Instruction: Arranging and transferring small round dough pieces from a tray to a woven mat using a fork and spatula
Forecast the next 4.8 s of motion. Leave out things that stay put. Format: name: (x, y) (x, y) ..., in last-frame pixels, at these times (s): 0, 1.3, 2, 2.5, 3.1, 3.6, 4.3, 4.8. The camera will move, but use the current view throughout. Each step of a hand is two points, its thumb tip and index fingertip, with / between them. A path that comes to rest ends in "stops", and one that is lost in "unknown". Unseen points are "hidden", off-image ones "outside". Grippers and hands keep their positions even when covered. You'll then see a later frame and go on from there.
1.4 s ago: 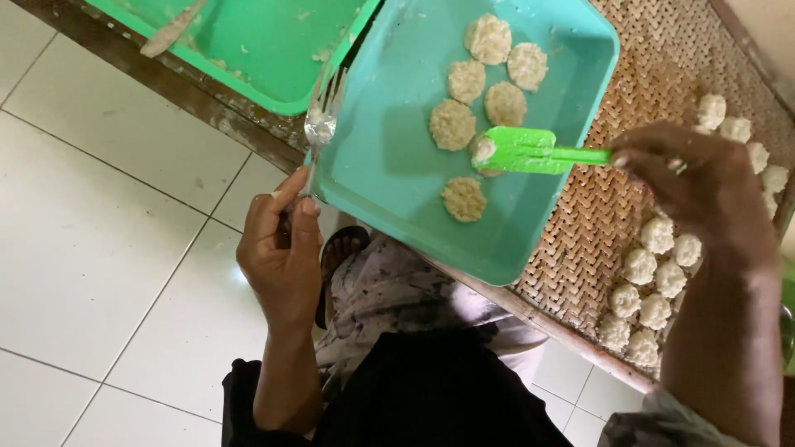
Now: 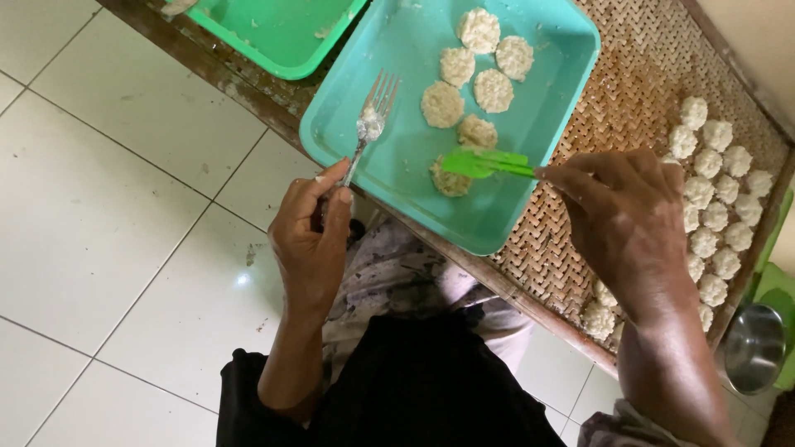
metal fork: (363, 140) (372, 144) (380, 155) (395, 191) (405, 204) (408, 211) (406, 207) (410, 201)
green plastic spatula: (494, 164) (494, 165) (499, 158) (532, 143) (490, 134) (508, 126) (510, 130) (544, 175)
left hand: (348, 194)/(346, 165) (354, 197)/(353, 169) (360, 202)/(362, 175) (370, 221)/(379, 198) (377, 231)/(389, 212) (375, 238)/(387, 222) (378, 234)/(386, 217) (382, 228)/(394, 207)
right hand: (566, 178)/(547, 175) (555, 179)/(543, 174) (560, 157)/(548, 153) (594, 114)/(586, 113) (531, 90)/(509, 94) (553, 88)/(535, 81) (556, 89)/(540, 85) (615, 153)/(593, 147)

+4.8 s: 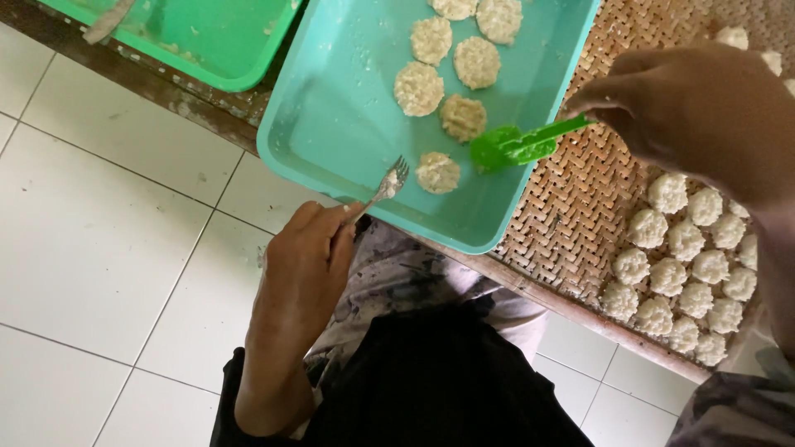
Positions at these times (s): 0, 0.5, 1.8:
metal fork: (376, 197) (375, 190) (539, 267)
green plastic spatula: (528, 142) (520, 169) (586, 301)
small round dough piece: (437, 173) (437, 173) (561, 268)
left hand: (351, 231)/(361, 206) (351, 226)/(357, 189) (504, 288)/(526, 269)
right hand: (603, 104)/(577, 102) (585, 166)/(575, 139) (615, 334)/(617, 310)

